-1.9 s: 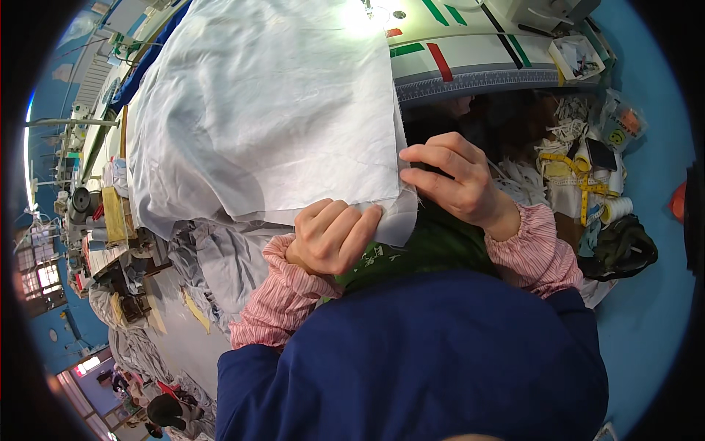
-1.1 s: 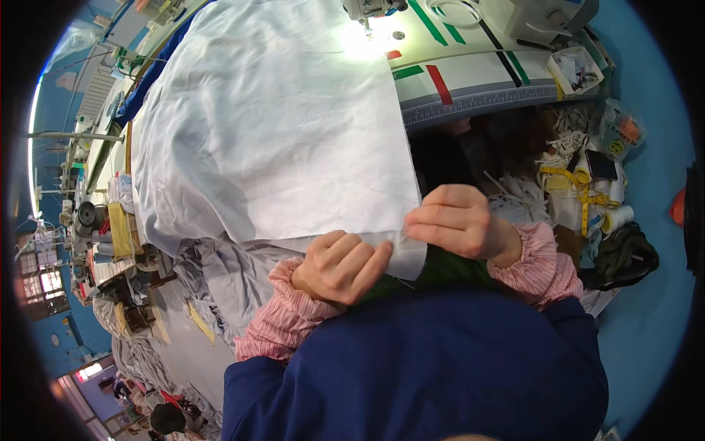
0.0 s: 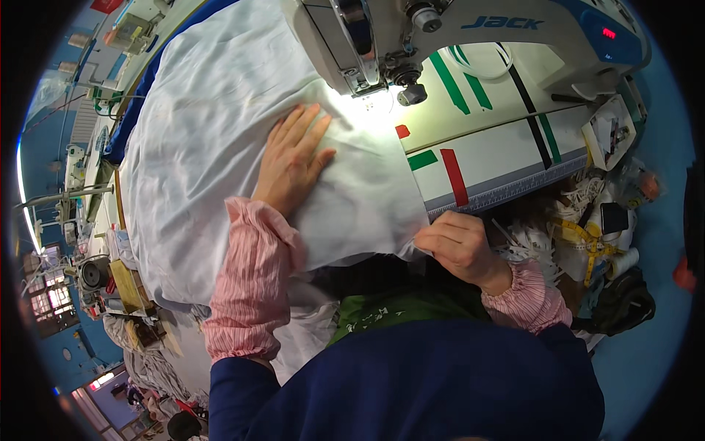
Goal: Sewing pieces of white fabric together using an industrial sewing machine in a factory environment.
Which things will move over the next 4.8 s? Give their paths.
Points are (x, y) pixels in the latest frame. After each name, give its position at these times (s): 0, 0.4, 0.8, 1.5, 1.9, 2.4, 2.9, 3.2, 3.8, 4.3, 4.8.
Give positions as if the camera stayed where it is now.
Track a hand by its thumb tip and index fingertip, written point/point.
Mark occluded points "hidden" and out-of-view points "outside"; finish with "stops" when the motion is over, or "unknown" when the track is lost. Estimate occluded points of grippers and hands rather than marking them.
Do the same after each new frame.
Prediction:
large white fabric sheet: (259, 154) (239, 134) (207, 131) (218, 144) (209, 165) (213, 163) (220, 153) (221, 148) (216, 155) (210, 148) (209, 146)
thin white ribbon strip: hidden hidden hidden (454, 51) (437, 113) (403, 107) (413, 116) (415, 115) (393, 117) (389, 99) (397, 89)
left hand: (331, 152)/(326, 117) (314, 107)/(309, 77) (299, 82)/(293, 53) (378, 224)/(382, 200) (392, 203)/(404, 173) (340, 139)/(354, 125) (339, 144)/(353, 131) (341, 144)/(358, 131) (347, 145)/(359, 131) (336, 117)/(353, 104) (338, 120)/(354, 108)
right hand: (432, 240)/(421, 241) (419, 187)/(407, 190) (404, 170)/(390, 166) (462, 49)/(465, 53) (449, 137)/(451, 132) (407, 111)/(412, 102) (414, 140)/(417, 112) (415, 138)/(422, 110) (389, 138)/(384, 122) (390, 107)/(391, 93) (396, 88)/(402, 83)

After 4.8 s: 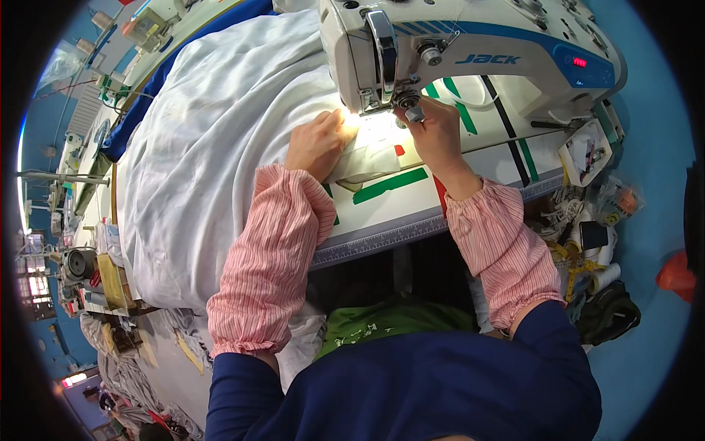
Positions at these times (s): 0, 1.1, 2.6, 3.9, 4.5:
large white fabric sheet: (226, 143) (218, 138) (243, 186) (286, 292) (324, 367)
left hand: (341, 137)/(356, 127) (333, 127)/(332, 122) (310, 162)/(323, 143) (253, 266)/(250, 260) (392, 384)/(395, 381)
right hand: (395, 111)/(402, 107) (397, 132)/(396, 124) (412, 257)/(404, 246) (401, 373)/(392, 363) (421, 366)/(406, 364)

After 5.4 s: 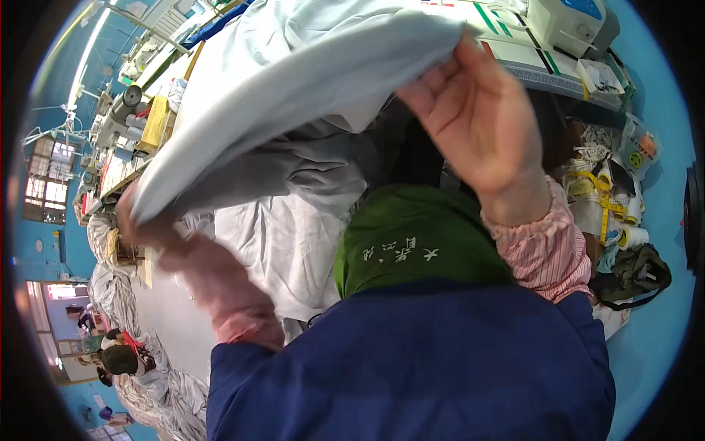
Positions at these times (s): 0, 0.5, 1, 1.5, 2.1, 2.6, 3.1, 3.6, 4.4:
large white fabric sheet: (292, 99) (345, 135) (353, 99) (361, 84) (364, 82) (369, 74) (350, 80) (386, 91) (379, 117)
left hand: (157, 188)/(142, 185) (323, 275)/(329, 255) (318, 39)/(301, 40) (288, 55)/(276, 60) (282, 62)/(272, 60) (443, 148)/(447, 114) (379, 155)/(379, 150) (453, 207)/(448, 204) (466, 236)/(474, 223)
right hand: (477, 40)/(428, 16) (431, 170)/(411, 165) (486, 196)/(483, 197) (483, 196)/(485, 200) (444, 113)/(449, 111) (440, 191)/(442, 182) (430, 173)/(428, 174) (476, 215)/(470, 219) (477, 214)/(473, 209)

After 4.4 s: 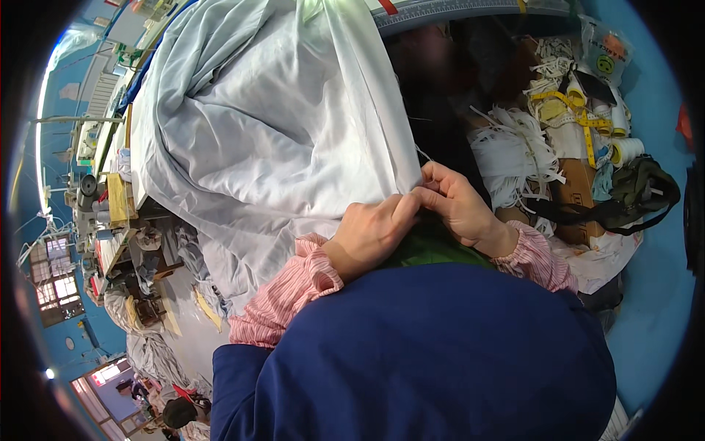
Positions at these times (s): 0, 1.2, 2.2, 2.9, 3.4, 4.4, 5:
large white fabric sheet: (270, 132) (274, 88) (275, 56) (274, 49) (273, 48) (249, 101) (243, 141)
left hand: (412, 218)/(413, 202) (241, 77)/(226, 68) (234, 63)/(218, 59) (227, 36)/(214, 39) (225, 19)/(212, 28) (299, 111)/(296, 104) (349, 242)/(339, 241)
right hand: (414, 191)/(410, 187) (430, 176)/(425, 169) (418, 125)/(411, 116) (388, 54)/(375, 46) (371, 14)/(352, 9) (379, 127)/(369, 115) (358, 49)/(344, 43)

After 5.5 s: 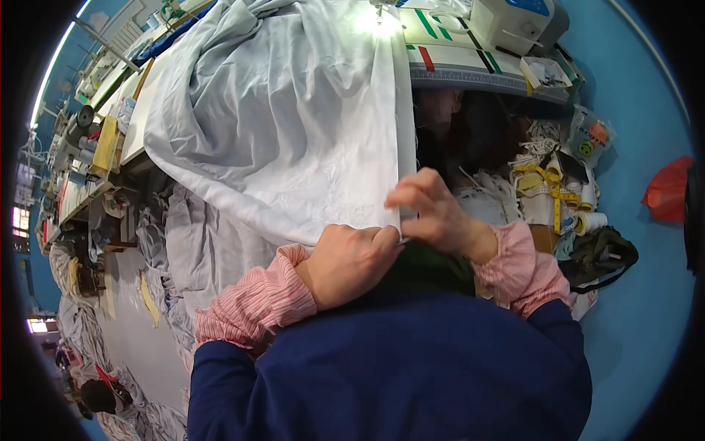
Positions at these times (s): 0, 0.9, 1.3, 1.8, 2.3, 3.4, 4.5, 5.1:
large white fabric sheet: (286, 132) (315, 109) (313, 88) (314, 88) (316, 97) (320, 71) (311, 65) (283, 97)
left hand: (396, 251)/(383, 248) (282, 73)/(275, 58) (277, 69)/(273, 68) (275, 76)/(270, 67) (270, 84)/(267, 84) (268, 61)/(270, 57) (268, 20)/(266, 20) (328, 157)/(329, 147)
right hand: (403, 223)/(401, 217) (434, 251)/(428, 246) (433, 241)/(425, 230) (425, 230)/(423, 216) (428, 232)/(428, 221) (422, 200)/(420, 187) (412, 120)/(409, 109) (398, 147)/(392, 136)

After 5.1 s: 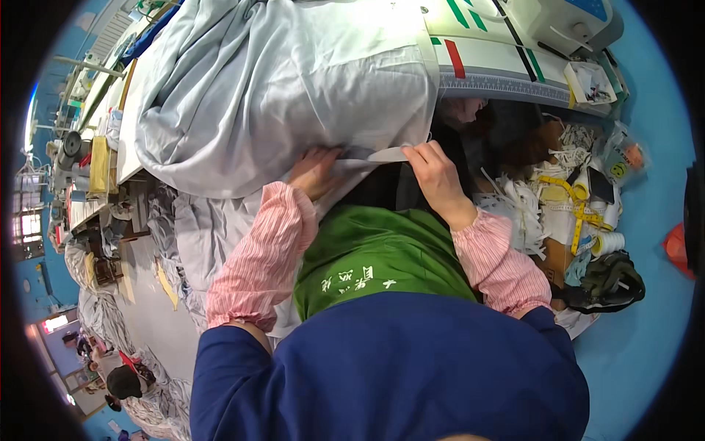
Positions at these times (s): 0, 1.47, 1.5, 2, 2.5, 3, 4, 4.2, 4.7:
large white fabric sheet: (281, 105) (303, 124) (307, 116) (319, 84) (322, 59) (320, 52) (304, 75) (303, 69) (296, 65)
left hand: (337, 169)/(339, 157) (401, 299)/(384, 289) (398, 271)/(388, 262) (292, 71)/(284, 50) (290, 34)/(282, 19) (286, 5)/outside (291, 6)/outside (333, 20)/(337, 3) (402, 38)/(399, 22)
right hand: (417, 164)/(410, 153) (431, 257)/(429, 254) (433, 255)/(430, 252) (455, 239)/(455, 231) (454, 190)/(453, 176) (449, 139)/(446, 123) (441, 149)/(444, 138) (429, 133)/(437, 119) (394, 160)/(389, 155)

